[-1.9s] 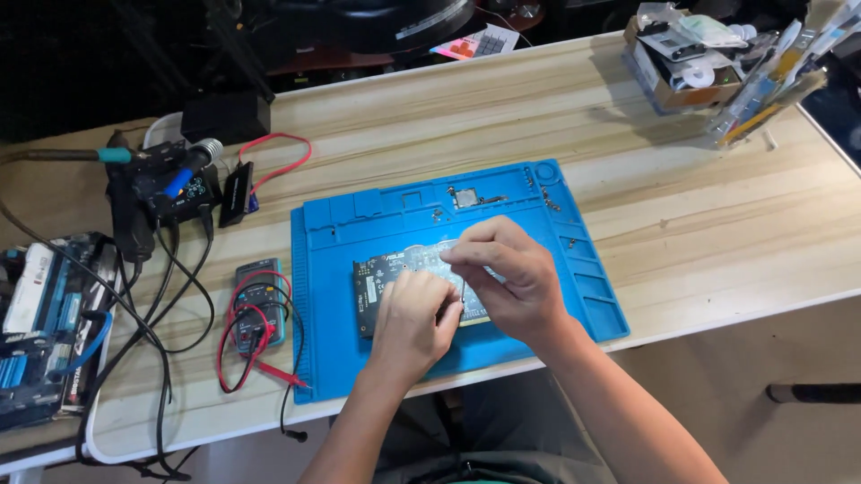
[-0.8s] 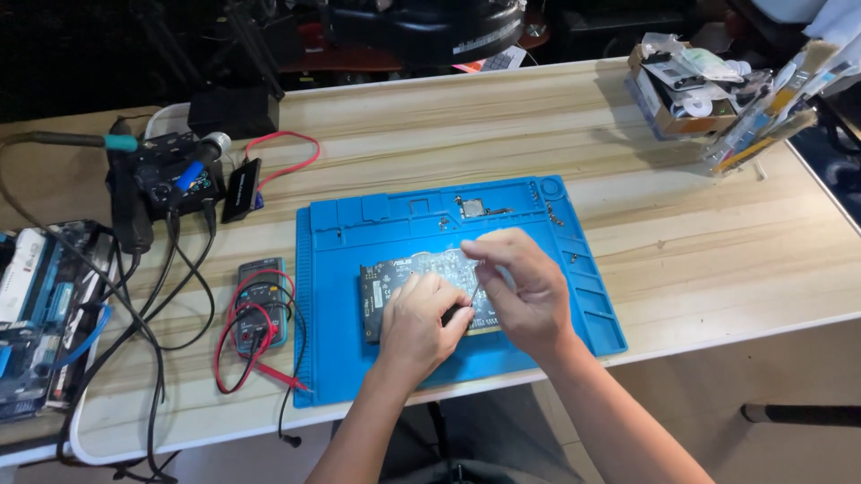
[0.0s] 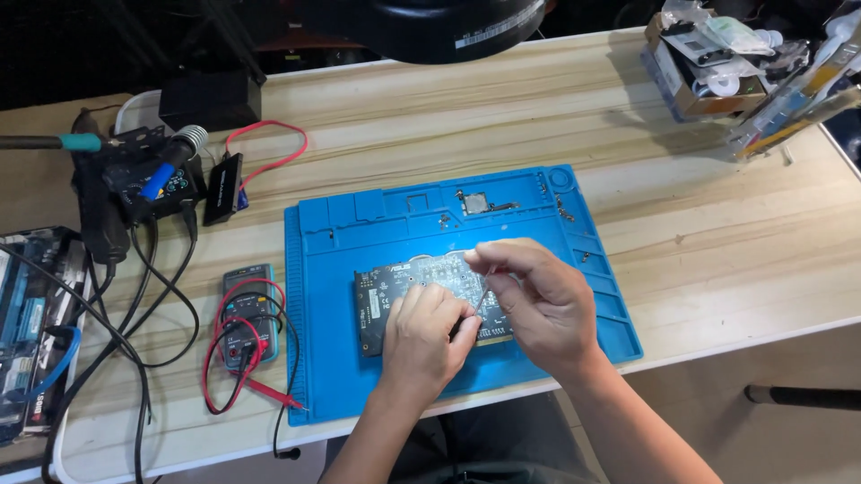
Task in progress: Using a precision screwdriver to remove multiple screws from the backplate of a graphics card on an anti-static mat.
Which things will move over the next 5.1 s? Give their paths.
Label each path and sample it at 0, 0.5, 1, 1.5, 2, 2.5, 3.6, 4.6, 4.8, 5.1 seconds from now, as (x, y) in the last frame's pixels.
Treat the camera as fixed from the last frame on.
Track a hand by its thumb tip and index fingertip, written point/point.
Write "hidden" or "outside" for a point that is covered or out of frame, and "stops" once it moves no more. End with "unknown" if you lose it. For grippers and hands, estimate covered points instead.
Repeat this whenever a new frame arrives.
red-handled precision screwdriver: (486, 289) (489, 290) (488, 284) (589, 344) (583, 343) (613, 267) (422, 331) (409, 324) (407, 314) (418, 313)
small backplate screw: hidden (474, 319) (462, 309) (471, 321) (469, 318) (585, 256) hidden hidden hidden hidden
small backplate screw: hidden hidden hidden hidden hidden (437, 332) (437, 332) (420, 335) hidden hidden
left hand: (476, 316)/(465, 322) (467, 320)/(465, 317) (380, 317)/(369, 291) (373, 316)/(371, 297) (372, 316)/(372, 301) (371, 314)/(372, 301) (362, 317)/(352, 294) (375, 329)/(372, 317) (419, 338)/(418, 323) (433, 325)/(421, 344)
right hand: (487, 278)/(479, 256) (494, 280)/(483, 266) (500, 271)/(493, 261) (480, 329)/(477, 325) (476, 324)/(480, 330) (599, 266)/(589, 266) (472, 306)/(465, 326) (437, 269)/(417, 274) (414, 302)/(392, 283) (408, 310)/(391, 302)

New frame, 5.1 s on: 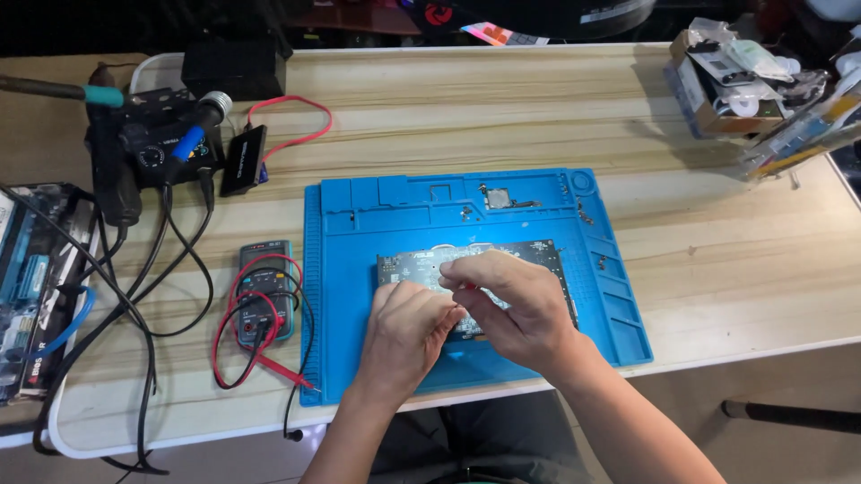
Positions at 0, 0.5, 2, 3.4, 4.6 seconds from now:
red-handled precision screwdriver: (465, 290) (460, 295) (450, 316) (473, 294) (504, 284)
right hand: (454, 287)/(441, 277) (470, 286)/(439, 283) (450, 294)/(436, 287) (470, 280)/(452, 272) (504, 291)/(483, 270)

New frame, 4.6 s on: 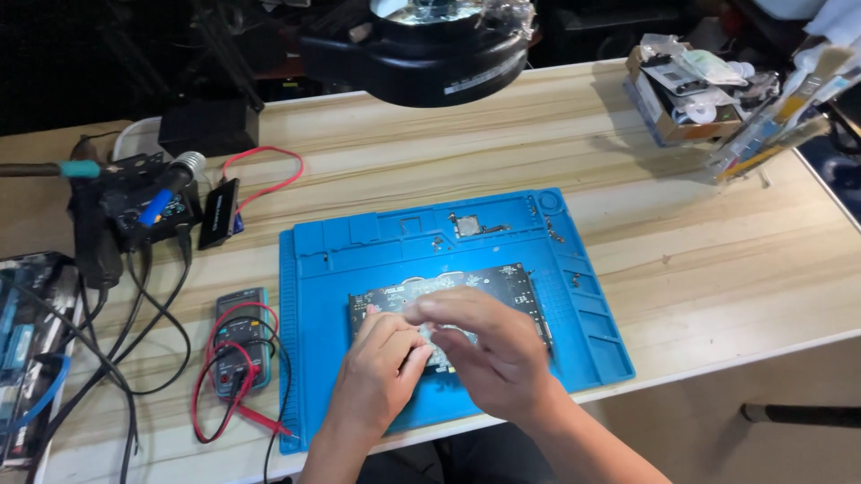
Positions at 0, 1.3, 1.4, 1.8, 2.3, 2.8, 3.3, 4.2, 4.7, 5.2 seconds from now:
red-handled precision screwdriver: (433, 332) (637, 271) (638, 271) (627, 268) (627, 269) (628, 274) (628, 274) (628, 274) (624, 280) (649, 285)
black ASUS graphics card: (445, 317) (445, 317) (448, 318) (442, 324) (445, 320) (453, 309) (483, 341) (456, 319) (441, 326) (444, 327)
left hand: (427, 346)/(420, 353) (567, 303)/(551, 255) (528, 348)/(512, 251) (481, 397)/(484, 269) (483, 367)/(486, 269) (483, 364)/(488, 263) (518, 344)/(502, 266) (499, 375)/(501, 271) (484, 381)/(482, 278) (384, 348)/(350, 293)
right hand: (444, 334)/(423, 315) (634, 304)/(619, 301) (634, 304)/(620, 298) (626, 308)/(616, 299) (623, 308)/(620, 297) (604, 352)/(600, 359) (535, 340)/(497, 279) (628, 314)/(653, 297) (639, 307)/(643, 308) (696, 303)/(691, 294)

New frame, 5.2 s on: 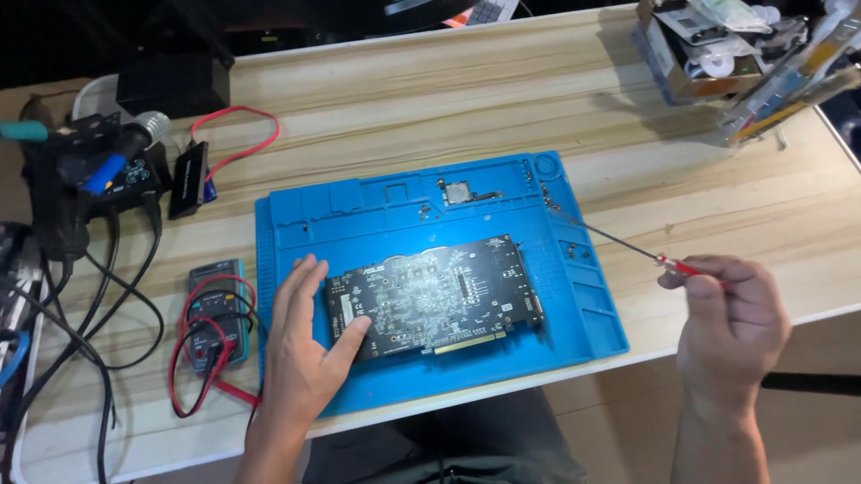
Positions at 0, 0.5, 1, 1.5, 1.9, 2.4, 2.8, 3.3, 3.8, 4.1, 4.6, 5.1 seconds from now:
red-handled precision screwdriver: (648, 255) (531, 285) (512, 286) (526, 277) (531, 276) (518, 290) (477, 296) (499, 286) (508, 293) (513, 296) (516, 295) (506, 295)
left hand: (364, 322)/(327, 264) (350, 325)/(328, 280) (347, 324)/(334, 281) (339, 320)/(332, 281) (339, 319)/(331, 281) (340, 320)/(330, 281) (339, 319)/(330, 280) (340, 319)/(330, 280) (462, 323)/(456, 298) (508, 302)/(498, 299) (506, 302)/(491, 304) (507, 302)/(492, 303)
right hand: (698, 275)/(694, 265) (575, 283)/(587, 258) (554, 284)/(568, 260) (565, 260)/(583, 245) (571, 257)/(590, 245) (534, 285)/(551, 274) (542, 294)/(526, 307) (535, 273)/(520, 267) (529, 278)/(530, 269) (542, 278)/(539, 266) (537, 273)/(544, 263) (531, 285)/(533, 266)

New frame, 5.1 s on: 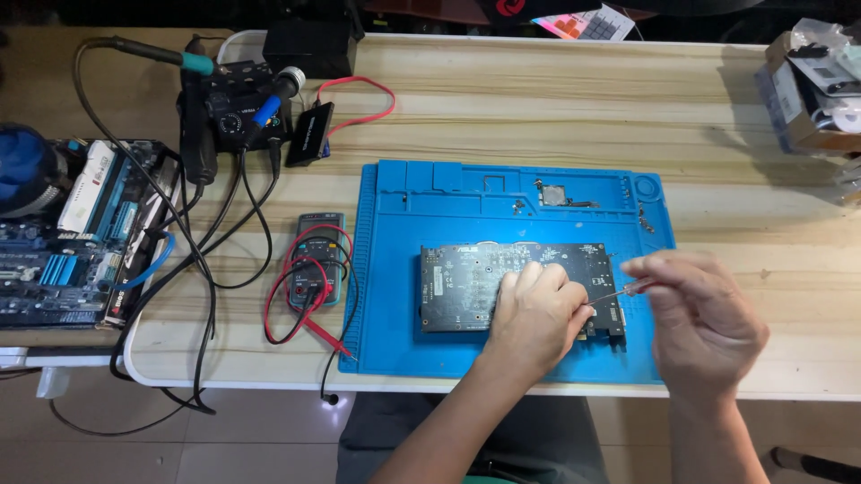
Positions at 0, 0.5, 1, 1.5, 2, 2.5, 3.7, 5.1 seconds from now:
red-handled precision screwdriver: (627, 290) (624, 289) (627, 289) (631, 292) (685, 293) (809, 336) (627, 234) (609, 231)
left hand: (589, 307)/(576, 305) (589, 307)/(578, 305) (589, 307)/(577, 305) (586, 308)/(579, 306) (587, 306)/(577, 310) (654, 278)/(668, 287) (576, 254)/(579, 252) (575, 248)/(576, 249)
right hand: (646, 288)/(652, 271) (643, 289)/(646, 267) (645, 281)/(646, 277) (649, 278)/(648, 268) (727, 289)/(748, 266) outside (636, 218)/(637, 208) (638, 184)/(604, 185)

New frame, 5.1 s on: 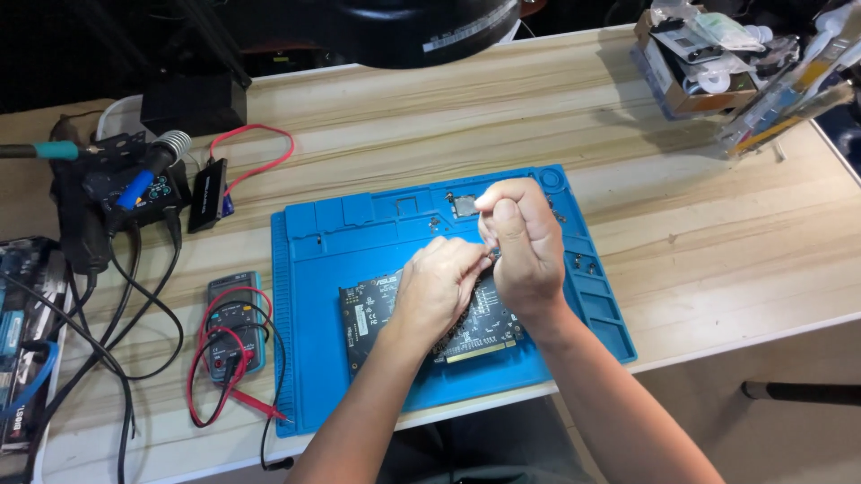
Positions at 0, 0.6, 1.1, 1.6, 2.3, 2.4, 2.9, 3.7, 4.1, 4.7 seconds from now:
red-handled precision screwdriver: (492, 249) (491, 230) (492, 236) (496, 235) (492, 234) (494, 234) (489, 237) (498, 230) (606, 224) (735, 241)
small backplate screw: hidden (481, 261) (479, 263) (476, 265) (478, 268) (477, 267) (477, 268) (486, 268) (516, 261) (589, 257)
left hand: (486, 260)/(488, 260) (484, 264)/(483, 262) (486, 268)/(479, 266) (476, 269)/(480, 267) (470, 270)/(479, 266) (472, 269)/(479, 267) (467, 263)/(481, 262) (482, 271)/(483, 266) (515, 264)/(511, 261) (577, 254)/(582, 256)
right hand: (506, 199)/(478, 205) (491, 211)/(485, 199) (495, 214)/(493, 198) (498, 212)/(495, 194) (494, 213)/(490, 190) (493, 212)/(489, 192) (490, 217)/(486, 196) (506, 210)/(497, 190) (651, 203)/(652, 184) (792, 235)/(805, 215)

